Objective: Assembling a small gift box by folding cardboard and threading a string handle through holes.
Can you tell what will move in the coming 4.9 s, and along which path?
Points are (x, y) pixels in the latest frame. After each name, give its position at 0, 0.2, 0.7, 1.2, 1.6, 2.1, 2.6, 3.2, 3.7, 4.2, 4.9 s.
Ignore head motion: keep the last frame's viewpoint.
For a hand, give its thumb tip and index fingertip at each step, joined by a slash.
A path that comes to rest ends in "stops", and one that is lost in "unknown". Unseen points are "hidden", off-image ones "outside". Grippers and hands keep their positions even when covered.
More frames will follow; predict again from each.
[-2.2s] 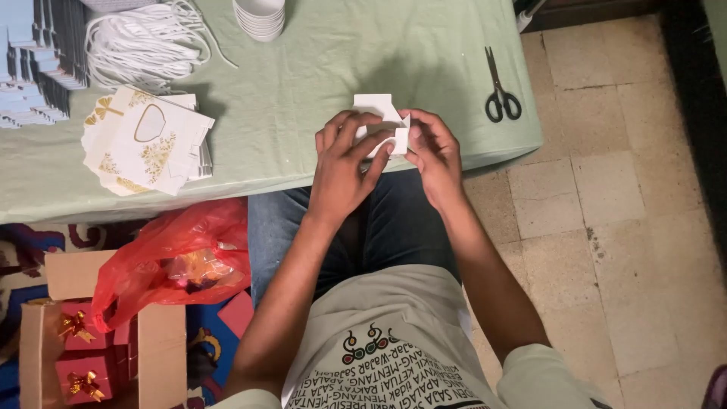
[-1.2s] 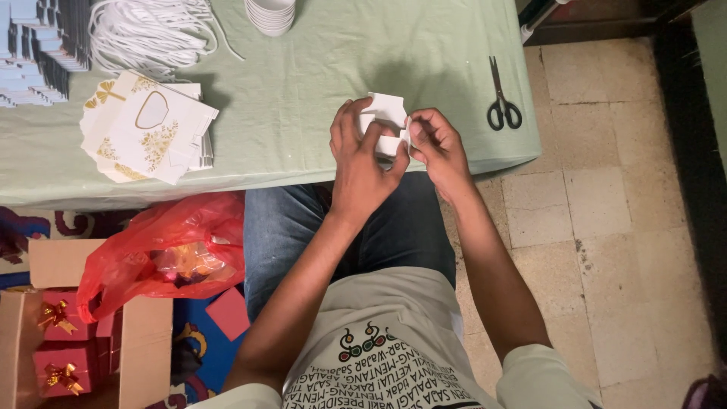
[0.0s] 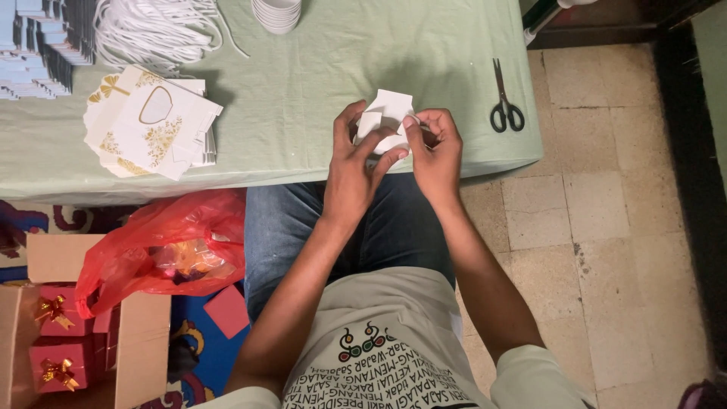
white and gold cardboard gift box: (385, 126) (385, 125) (388, 128) (384, 137) (385, 139) (387, 135) (387, 131) (384, 136) (372, 142) (373, 156) (345, 208)
left hand: (408, 151)/(395, 132) (406, 153)/(394, 130) (403, 150)/(383, 131) (396, 147)/(382, 125) (397, 147)/(387, 129) (396, 148)/(396, 126) (412, 153)/(395, 123) (395, 160)/(393, 132) (384, 171)/(355, 107) (383, 176)/(350, 121) (352, 226)/(360, 165)
right hand: (409, 120)/(417, 119) (403, 125)/(410, 118) (404, 130)/(413, 108) (392, 128)/(396, 112) (397, 123)/(397, 112) (406, 113)/(394, 97) (404, 122)/(392, 95) (396, 121)/(387, 99) (392, 130)/(374, 107) (419, 143)/(399, 111) (352, 223)/(379, 173)

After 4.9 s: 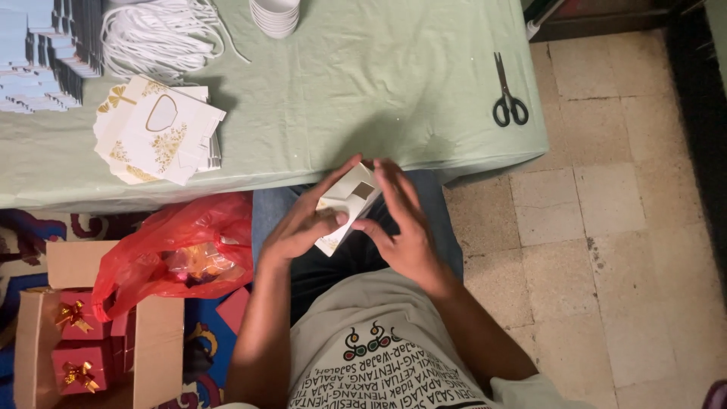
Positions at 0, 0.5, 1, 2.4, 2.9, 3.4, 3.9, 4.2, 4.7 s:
white and gold cardboard gift box: (345, 206) (367, 182) (374, 176) (371, 176) (377, 165) (370, 162) stops
left hand: (352, 224)/(359, 162) (347, 183)/(341, 143) (356, 190)/(358, 155) (351, 178)/(356, 152) (361, 194)/(357, 150) (376, 196)/(365, 159) (366, 187)/(357, 184) stops
right hand: (353, 221)/(378, 170) (387, 198)/(384, 194) (386, 195)/(402, 206) (374, 186)/(377, 192) (385, 180)/(401, 184) (379, 179)/(398, 176) (386, 188)/(388, 180) (375, 193)/(389, 179) (377, 193)/(385, 175)

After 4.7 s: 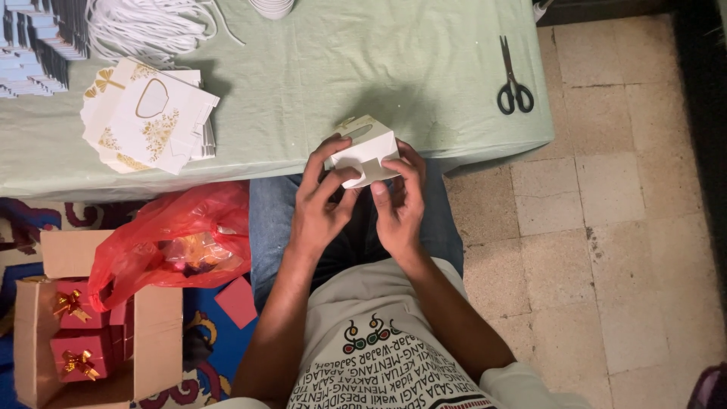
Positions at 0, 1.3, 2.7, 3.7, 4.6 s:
left hand: (363, 178)/(358, 178) (376, 182)/(358, 182) (376, 183)/(361, 149) (371, 183)/(365, 155) (361, 184)/(359, 154)
right hand: (377, 184)/(386, 166) (382, 170)/(394, 171) (391, 161)/(402, 165) (388, 164)/(404, 170) (382, 166)/(393, 166)

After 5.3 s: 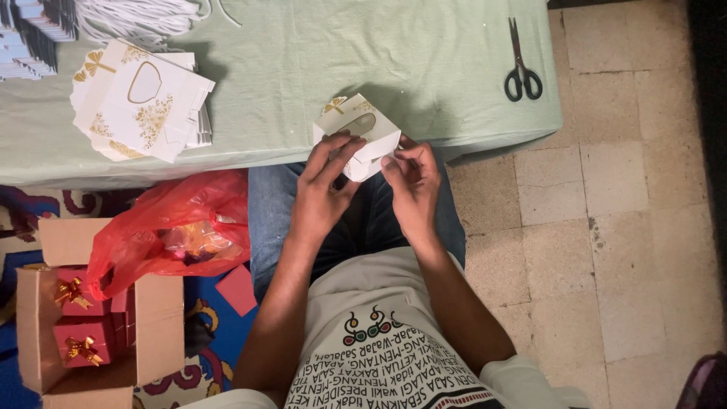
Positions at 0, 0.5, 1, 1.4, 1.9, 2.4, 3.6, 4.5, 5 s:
right hand: (388, 159)/(398, 160) (389, 152)/(399, 158) (391, 153)/(398, 156) (388, 158)/(402, 151) (386, 159)/(394, 151) (387, 163)/(395, 150) (379, 159)/(398, 156) (387, 159)/(398, 144) (380, 154)/(408, 136)

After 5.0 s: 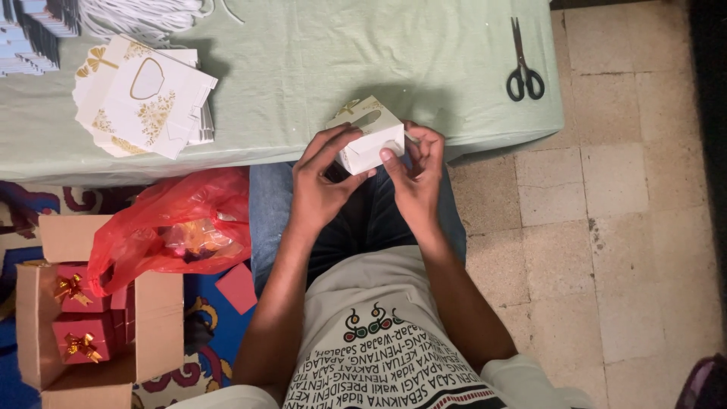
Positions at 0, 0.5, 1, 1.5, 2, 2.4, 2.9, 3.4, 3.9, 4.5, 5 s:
white and gold cardboard gift box: (366, 134) (371, 135) (369, 134) (370, 137) (364, 134) (350, 155) (351, 168) (340, 194) stops
left hand: (377, 168)/(359, 131) (380, 173)/(361, 134) (381, 173)/(364, 139) (385, 177)/(376, 142) (383, 177)/(369, 140) (331, 142)/(297, 110) (321, 150)/(328, 144) (328, 205)/(328, 185) (316, 213)/(336, 206) (308, 215)/(334, 199) (311, 199)/(332, 194)
right hand: (381, 151)/(409, 133) (385, 149)/(399, 107) (380, 153)/(395, 114) (387, 154)/(401, 122) (385, 151)/(398, 118) (383, 163)/(381, 129) (387, 155)/(391, 133) (361, 171)/(363, 162) (362, 176)/(353, 160) (350, 185)/(340, 154) (350, 185)/(344, 153)

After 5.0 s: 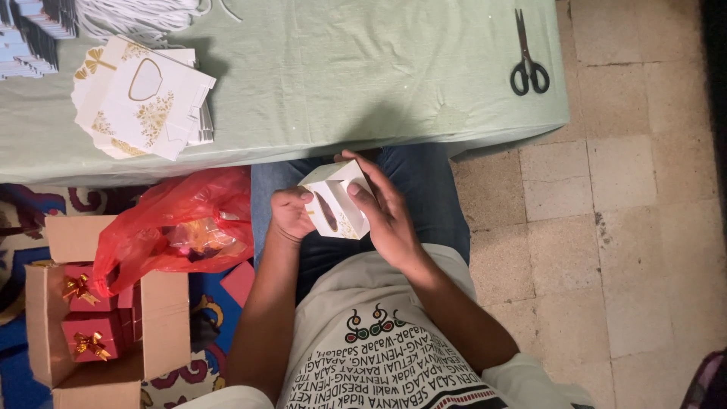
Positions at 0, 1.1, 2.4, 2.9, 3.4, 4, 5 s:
white and gold cardboard gift box: (336, 199) (338, 204) (339, 199) (329, 192) (322, 220) (341, 196) (339, 162)
left hand: (311, 199)/(331, 194) (310, 208)/(335, 205) (307, 203)/(325, 199) (312, 170)/(319, 170) (337, 180)/(350, 175) (321, 158)/(330, 154) (311, 143)/(310, 129)
right hand: (349, 185)/(343, 152) (360, 187)/(351, 157) (361, 184)/(359, 155) (365, 176)/(365, 155) (358, 258)/(341, 158) (345, 226)/(350, 166) (400, 181)/(374, 175)

